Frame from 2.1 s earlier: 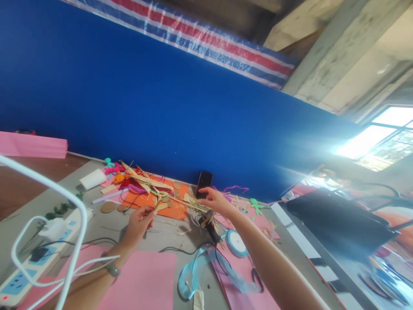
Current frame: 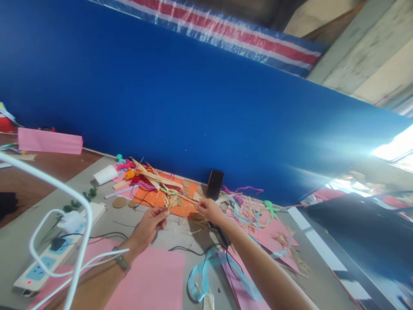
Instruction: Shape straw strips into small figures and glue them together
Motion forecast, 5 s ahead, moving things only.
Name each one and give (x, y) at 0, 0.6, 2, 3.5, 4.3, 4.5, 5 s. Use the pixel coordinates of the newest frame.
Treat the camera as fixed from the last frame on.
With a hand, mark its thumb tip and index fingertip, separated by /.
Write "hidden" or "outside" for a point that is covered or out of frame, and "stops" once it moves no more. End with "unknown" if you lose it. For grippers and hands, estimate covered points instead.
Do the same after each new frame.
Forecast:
small straw figure: (170, 206) (170, 204) (162, 199) (169, 203) stops
left hand: (169, 212)/(169, 213) (168, 211)/(168, 213) (160, 203)/(161, 204) (167, 208)/(166, 211) stops
right hand: (195, 206)/(197, 208) (189, 216)/(191, 214) (215, 199)/(214, 200) (202, 211)/(203, 207) (190, 210)/(190, 205) (191, 211)/(191, 206) (195, 231)/(194, 226)

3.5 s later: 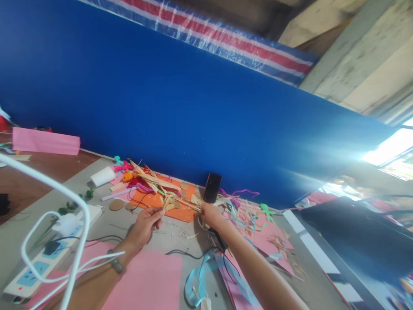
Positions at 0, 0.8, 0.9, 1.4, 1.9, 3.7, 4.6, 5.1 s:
small straw figure: (167, 206) (166, 205) (166, 205) (167, 205) (166, 206) (168, 207) (171, 210) (174, 213)
left hand: (165, 211)/(164, 213) (164, 211)/(164, 213) (164, 211)/(164, 212) (165, 211)/(165, 214) (165, 212)/(164, 215) (165, 214)/(164, 216) (170, 219)/(170, 222) (173, 222)/(172, 224)
right hand: (200, 214)/(201, 209) (188, 212)/(188, 208) (189, 214)/(188, 209) (192, 235)/(192, 229) (200, 238)/(200, 242) (312, 244)/(311, 252) (171, 217)/(171, 217) (197, 219)/(198, 221)

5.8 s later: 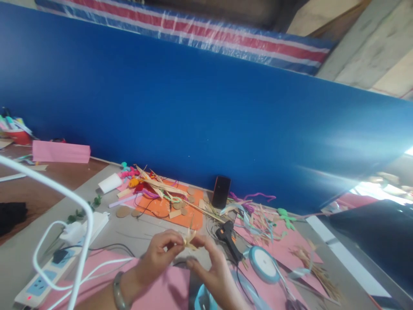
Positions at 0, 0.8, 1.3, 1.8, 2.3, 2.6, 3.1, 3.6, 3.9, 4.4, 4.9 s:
small straw figure: (188, 241) (192, 258) (192, 253) (190, 249) (178, 221) (179, 224) (177, 223) (175, 222) (176, 222) (178, 224) (179, 225)
light blue ribbon piece: (204, 299) (204, 299) (204, 299) (204, 299) (204, 299) (204, 299) (204, 299) (204, 299) (204, 299) (221, 290) outside
left hand: (183, 247)/(185, 250) (185, 256)/(187, 255) (186, 255)/(193, 258) (185, 251)/(184, 262) (177, 231)/(175, 235) (177, 234)/(175, 237) (178, 236)/(174, 237) (177, 235)/(174, 239) (177, 235)/(176, 240) stops
right hand: (189, 259)/(191, 237) (190, 258)/(190, 258) (189, 257)/(191, 256) (191, 255)/(191, 254) (214, 240)/(217, 249) (263, 258)/(265, 269) outside outside/(313, 307) outside outside (343, 301)/(334, 283)

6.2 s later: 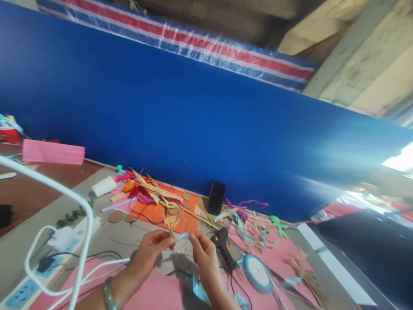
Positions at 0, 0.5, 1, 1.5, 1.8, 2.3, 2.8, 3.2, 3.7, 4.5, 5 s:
small straw figure: (172, 227) (176, 228) (181, 232) (180, 231) (177, 230) (180, 230) (182, 235) stops
light blue ribbon piece: (197, 280) (192, 276) (190, 280) (193, 280) (200, 287) (200, 287) (195, 286) (195, 291) stops
left hand: (174, 238)/(174, 244) (175, 238)/(177, 242) (179, 243)/(178, 251) (177, 240)/(177, 248) (177, 242)/(176, 247) (178, 241)/(177, 250) (179, 248)/(178, 253) (181, 249)/(180, 255) (180, 246)/(179, 255) (179, 247)/(181, 254) (180, 248)/(182, 249)
right hand: (191, 232)/(187, 240) (187, 238)/(190, 243) (181, 241)/(177, 246) (184, 241)/(182, 247) (190, 250)/(189, 251) (187, 242)/(188, 250) (181, 246)/(180, 249) (181, 245)/(181, 250) stops

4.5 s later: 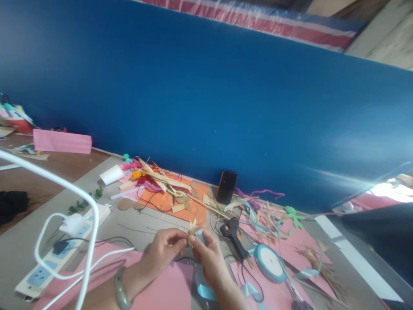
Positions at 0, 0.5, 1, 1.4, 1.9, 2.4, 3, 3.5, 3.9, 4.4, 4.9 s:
small straw figure: (193, 229) (192, 228) (194, 228) (193, 228) (190, 227) (193, 229) (192, 229) (193, 229) (191, 227) (186, 220) (188, 220)
light blue ribbon piece: (205, 286) (204, 286) (204, 286) (204, 287) (204, 285) (204, 285) (204, 286) (205, 287) (207, 288) (197, 265) (197, 259)
black hot glue gun: (232, 235) (232, 235) (232, 235) (232, 235) (232, 235) (232, 235) (232, 235) (232, 235) (232, 235) (232, 232) (241, 234)
left hand: (189, 238)/(191, 244) (190, 239)/(191, 240) (189, 237)/(190, 243) (189, 234)/(188, 243) (187, 232)/(184, 242) (189, 235)/(185, 244) (187, 233)/(184, 239) (188, 235)/(186, 246) (186, 233)/(186, 238) (181, 226)/(182, 233) (183, 227)/(182, 231)
right hand: (190, 236)/(192, 238) (191, 234)/(191, 238) (191, 234)/(191, 237) (191, 234)/(191, 237) (198, 230)/(197, 236) (191, 233)/(192, 239) (190, 235)/(190, 243) (190, 235)/(189, 245) (190, 234)/(187, 240) (237, 245)/(237, 238) (236, 242)/(238, 249)

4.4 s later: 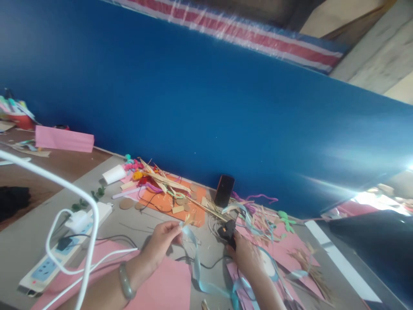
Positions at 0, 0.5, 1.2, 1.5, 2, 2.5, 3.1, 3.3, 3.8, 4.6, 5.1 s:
black hot glue gun: (229, 233) (239, 234) (205, 236) (203, 235) (204, 235) (204, 236) (202, 238) (203, 237) (202, 239) (228, 234) (226, 237)
right hand: (234, 246)/(233, 239) (234, 242)/(236, 248) (203, 243)/(207, 268) (201, 242)/(206, 268) (201, 242)/(207, 267) (201, 242)/(207, 270) (200, 245)/(206, 270) (201, 245)/(205, 269) (200, 246)/(205, 270) (231, 242)/(230, 235) (195, 243)/(193, 234)

